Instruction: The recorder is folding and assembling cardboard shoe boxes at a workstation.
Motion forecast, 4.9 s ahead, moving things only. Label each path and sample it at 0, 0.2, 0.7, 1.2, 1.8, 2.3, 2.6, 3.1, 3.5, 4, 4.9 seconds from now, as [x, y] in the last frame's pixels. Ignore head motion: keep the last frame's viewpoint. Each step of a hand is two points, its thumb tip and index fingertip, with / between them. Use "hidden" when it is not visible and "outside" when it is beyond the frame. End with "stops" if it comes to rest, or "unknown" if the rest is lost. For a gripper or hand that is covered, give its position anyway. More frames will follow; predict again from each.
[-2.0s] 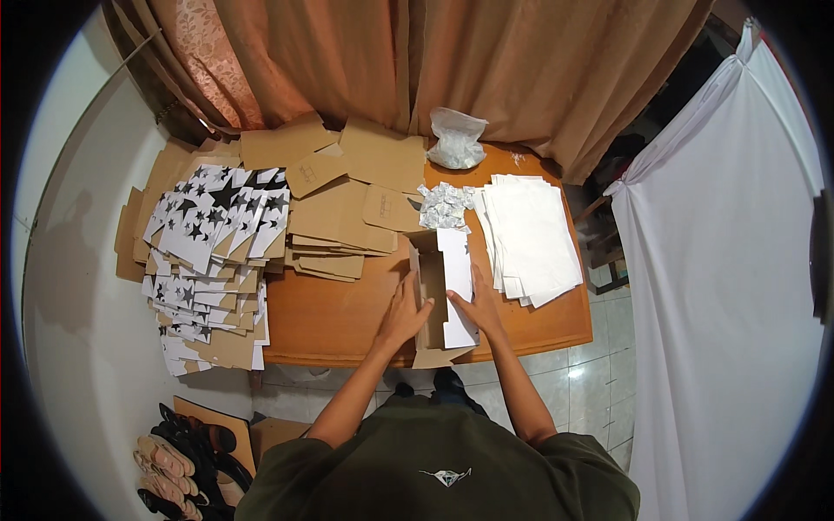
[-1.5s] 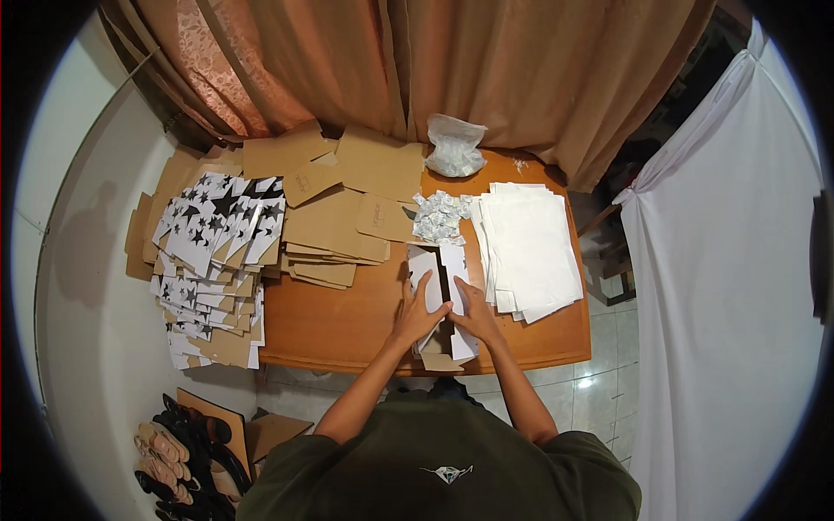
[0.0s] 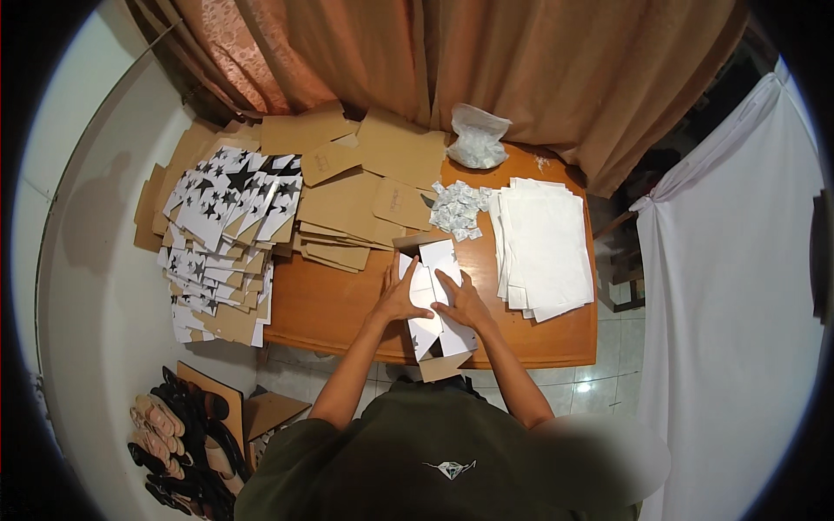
left hand: [430, 319]/[415, 256] [430, 316]/[413, 257] [401, 270]/[396, 250] [409, 289]/[408, 272] [415, 307]/[399, 290] [446, 296]/[449, 277] [447, 292]/[448, 274] [449, 288]/[449, 271] [448, 297]/[448, 277] [413, 317]/[408, 292] [412, 317]/[413, 301]
right hand: [432, 307]/[438, 269] [433, 304]/[436, 268] [445, 297]/[432, 264] [520, 301]/[526, 293] [462, 326]/[474, 290] [464, 328]/[470, 299] [467, 330]/[467, 306] [470, 324]/[465, 299] [461, 325]/[461, 302] [456, 314]/[461, 301] [431, 289]/[424, 281]

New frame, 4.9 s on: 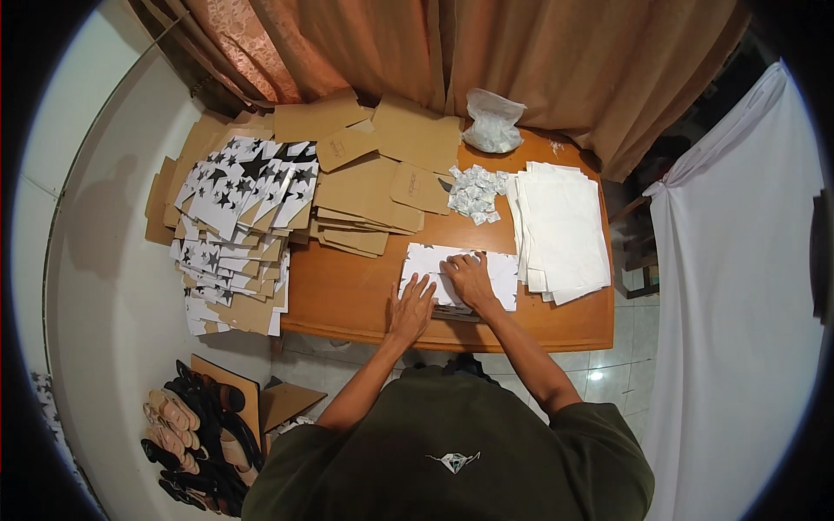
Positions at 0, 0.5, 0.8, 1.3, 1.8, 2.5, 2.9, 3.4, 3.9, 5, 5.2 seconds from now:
star-patterned cardboard shoe box: [457, 280] [456, 280] [461, 282] [465, 280] [489, 197] [464, 272] [462, 273] [482, 272] [489, 268] [484, 270] [472, 271]
left hand: [433, 301]/[434, 285] [432, 299]/[433, 285] [439, 297]/[435, 282] [425, 281]/[409, 268] [417, 250]/[396, 218] [408, 301]/[399, 284] [416, 254]/[410, 241] [454, 299]/[453, 293] [462, 265]/[467, 266] [417, 256]/[417, 247] [401, 275]/[402, 270]
right hand: [451, 272]/[444, 265] [452, 276]/[444, 268] [452, 280]/[446, 267] [503, 283]/[517, 277] [560, 247]/[559, 235] [504, 307]/[517, 288] [504, 293]/[518, 290] [489, 290]/[508, 274] [494, 329]/[523, 274] [544, 258]/[539, 251] [529, 245]/[531, 240]

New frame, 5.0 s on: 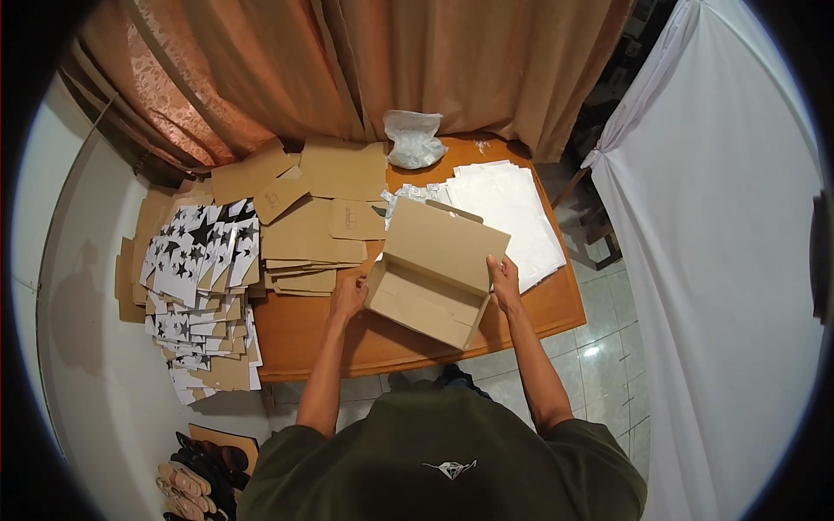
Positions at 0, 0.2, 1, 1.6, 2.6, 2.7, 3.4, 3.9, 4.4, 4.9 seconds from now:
star-patterned cardboard shoe box: [433, 283] [422, 286] [409, 280] stops
white tissue paper sheet: [512, 221] [512, 221] [512, 221] [512, 221] [512, 221] [512, 221] [501, 227] [524, 207] [514, 202] [422, 265]
left hand: [367, 285]/[366, 276] [356, 307]/[356, 301] [372, 323]/[358, 302] [370, 324]/[365, 307] [428, 280]/[416, 255] [457, 270]/[446, 246] [498, 274]/[491, 258] [507, 221]/[509, 202] [508, 235]/[492, 215] [315, 273]/[352, 266]
right hand: [488, 255]/[484, 250] [471, 247]/[473, 241] [463, 287]/[469, 269] [455, 307]/[463, 279] [504, 285]/[521, 265] [516, 277]/[531, 259] [515, 264]/[524, 245] [546, 223]/[554, 217] [533, 205]/[526, 188] [468, 261]/[453, 237]

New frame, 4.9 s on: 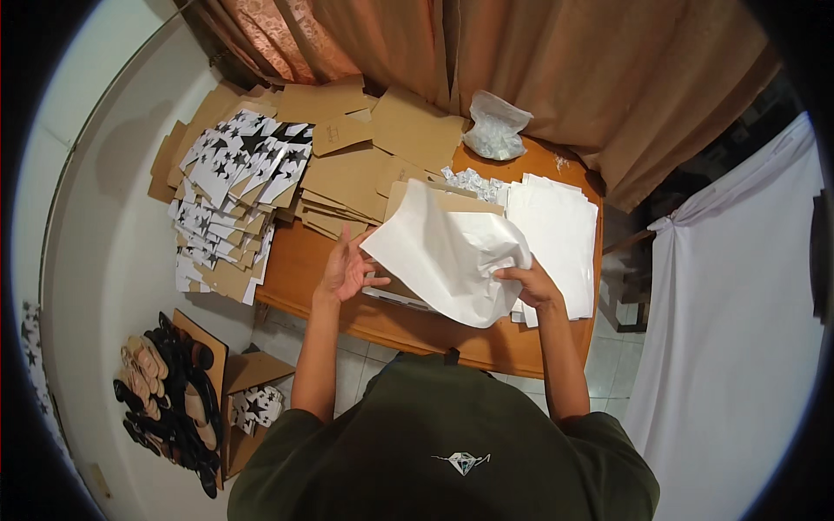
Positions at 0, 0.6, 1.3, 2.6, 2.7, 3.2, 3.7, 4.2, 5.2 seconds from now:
star-patterned cardboard shoe box: [424, 254] [424, 254] [424, 254] [420, 260] [421, 259] [420, 260] [424, 259] [410, 254] [401, 247]
white tissue paper sheet: [450, 258] [438, 274] [427, 266] [419, 283] [419, 282] [419, 283] [420, 283] [407, 277] [396, 266]
left hand: [341, 222]/[382, 229] [377, 260]/[369, 237] [403, 277]/[421, 257] [394, 302]/[421, 271] [395, 303]/[422, 271] [392, 295]/[413, 270] [384, 303]/[412, 267] [377, 298]/[402, 263] [474, 234]/[472, 229]
right hand: [496, 275]/[494, 243] [495, 281]/[508, 270] [449, 285]/[440, 266] [438, 284]/[428, 268] [437, 284]/[430, 268] [440, 287]/[431, 270] [420, 303]/[423, 268] [406, 298]/[417, 269] [486, 236]/[486, 228]

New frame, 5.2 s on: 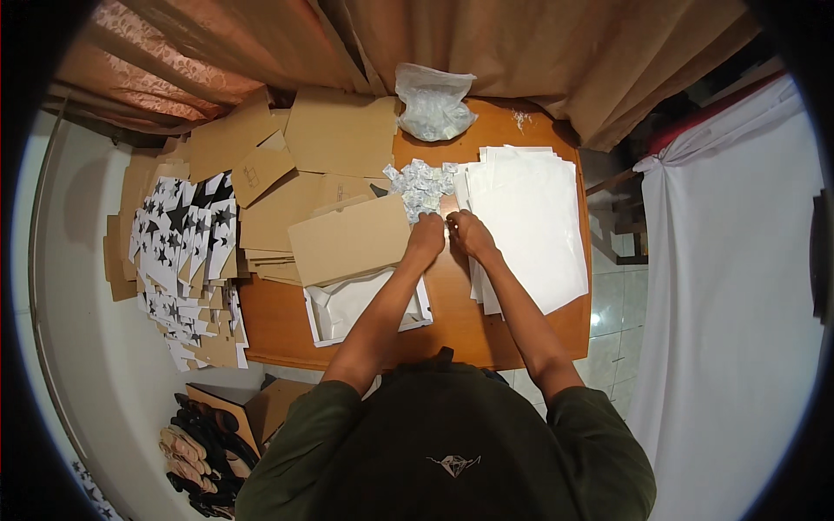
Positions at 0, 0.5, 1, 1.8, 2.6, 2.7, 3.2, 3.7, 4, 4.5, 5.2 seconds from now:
star-patterned cardboard shoe box: [361, 280] [361, 280] [361, 280] [361, 280] [353, 298] [348, 304] [357, 313] [368, 302] stops
small silica gel packet: hidden [446, 213] [442, 247] [360, 312] [360, 312] [360, 312] hidden hidden hidden hidden hidden
left hand: [438, 230]/[434, 223] [441, 230]/[437, 223] [434, 247]/[433, 241] [353, 279]/[349, 265] [326, 241]/[325, 225] [327, 254]/[325, 241] [355, 332]/[354, 319] [364, 335]/[368, 328] [370, 337]/[369, 329] [373, 335]/[369, 329] [376, 334]/[373, 327]
right hand: [452, 228]/[449, 218] [450, 226]/[447, 222] [449, 246]/[446, 242] [374, 280]/[371, 266] [356, 232]/[348, 217] [355, 246]/[350, 234] [387, 322]/[382, 313] [403, 327]/[391, 320] [396, 333]/[388, 322] stops

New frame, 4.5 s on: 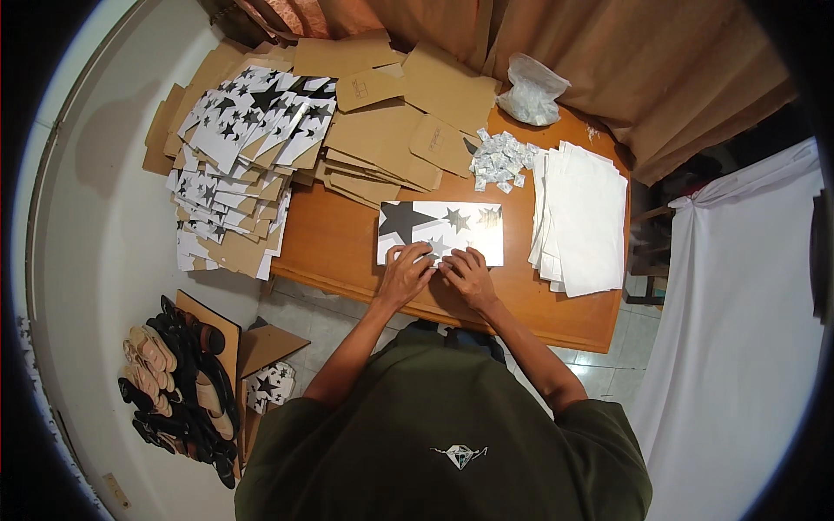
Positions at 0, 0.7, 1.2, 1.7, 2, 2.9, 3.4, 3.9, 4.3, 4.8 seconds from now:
star-patterned cardboard shoe box: [440, 234] [438, 235] [441, 231] [435, 250] [429, 297] hidden hidden hidden hidden hidden
left hand: [431, 271]/[430, 263] [434, 271]/[434, 262] [480, 290]/[465, 274] [490, 294]/[438, 291] [448, 329]/[402, 332] unknown
right hand: [450, 277]/[442, 264] [451, 271]/[448, 259] [489, 208]/[492, 188] [493, 263]/[479, 227] [466, 307]/[450, 254] [200, 520]/[115, 490] unknown

